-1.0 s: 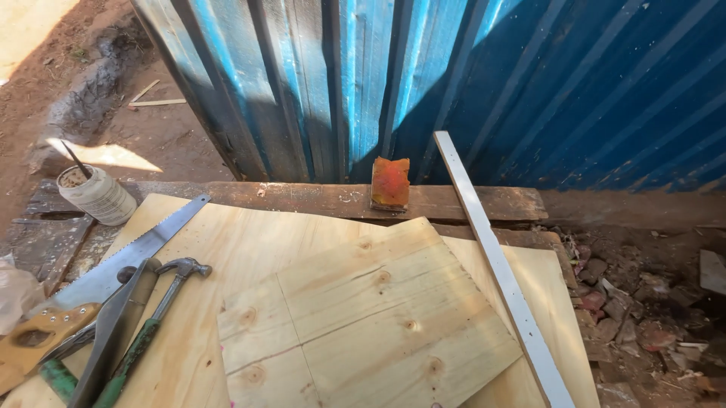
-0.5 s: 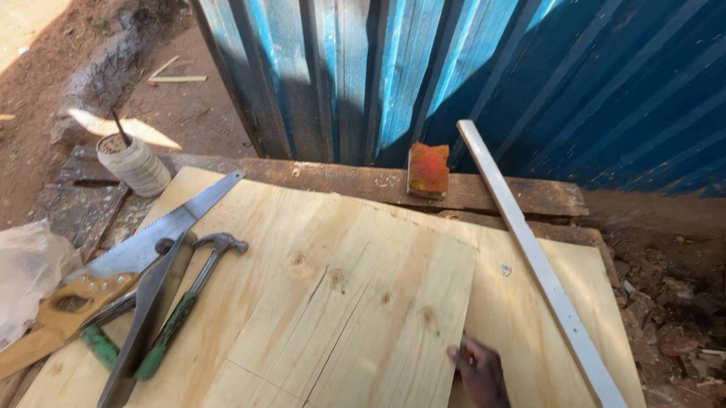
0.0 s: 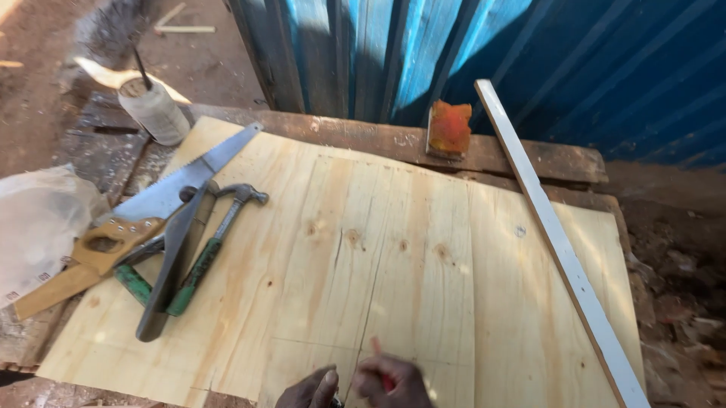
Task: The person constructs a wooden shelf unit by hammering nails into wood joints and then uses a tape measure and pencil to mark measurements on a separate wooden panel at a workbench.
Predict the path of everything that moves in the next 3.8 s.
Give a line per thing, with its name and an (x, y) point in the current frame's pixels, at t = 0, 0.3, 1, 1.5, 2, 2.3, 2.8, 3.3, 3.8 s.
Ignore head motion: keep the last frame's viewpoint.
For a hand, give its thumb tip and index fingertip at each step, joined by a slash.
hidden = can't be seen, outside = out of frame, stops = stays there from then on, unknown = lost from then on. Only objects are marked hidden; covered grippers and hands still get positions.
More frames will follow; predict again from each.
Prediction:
tape measure: (335, 400) outside (366, 353) (375, 347) stops
red pencil: (381, 363) (389, 398) (507, 357) (506, 357) (446, 367) (358, 363) (362, 366) (354, 368) (353, 369)
left hand: (334, 372)/(335, 368) outside/(354, 393) (280, 343)/(271, 347) (286, 336)/(271, 337) (285, 336)/(275, 333) stops
right hand: (360, 368)/(357, 382) outside/(363, 406) (478, 361)/(480, 359) (478, 361)/(481, 359) (451, 359)/(439, 347) (355, 352)/(357, 366) (347, 357)/(347, 366) (336, 358)/(333, 358) (336, 361)/(333, 364)

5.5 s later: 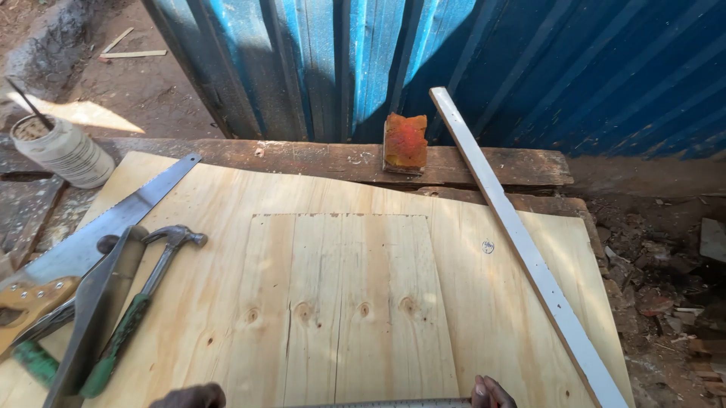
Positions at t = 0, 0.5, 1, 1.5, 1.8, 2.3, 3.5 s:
small plywood panel: (338, 346) (338, 320) stops
tape measure: (363, 405) (357, 247) (339, 228) (336, 223) (343, 228) (338, 229) (335, 231)
red pencil: hidden (484, 246) (452, 229) (423, 227) (342, 228) (320, 236) (325, 236)
left hand: (245, 402)/(231, 407) (274, 251)/(260, 260) (261, 233)/(250, 241) (255, 229)/(256, 229) (257, 232)/(253, 231) (258, 233)/(254, 232) (252, 229)/(251, 233)
right hand: (479, 382)/(482, 380) (466, 230)/(465, 228) (432, 220)/(431, 217) (409, 220)/(407, 214) (322, 225)/(315, 232) (302, 234)/(298, 235) (305, 241)/(301, 241)

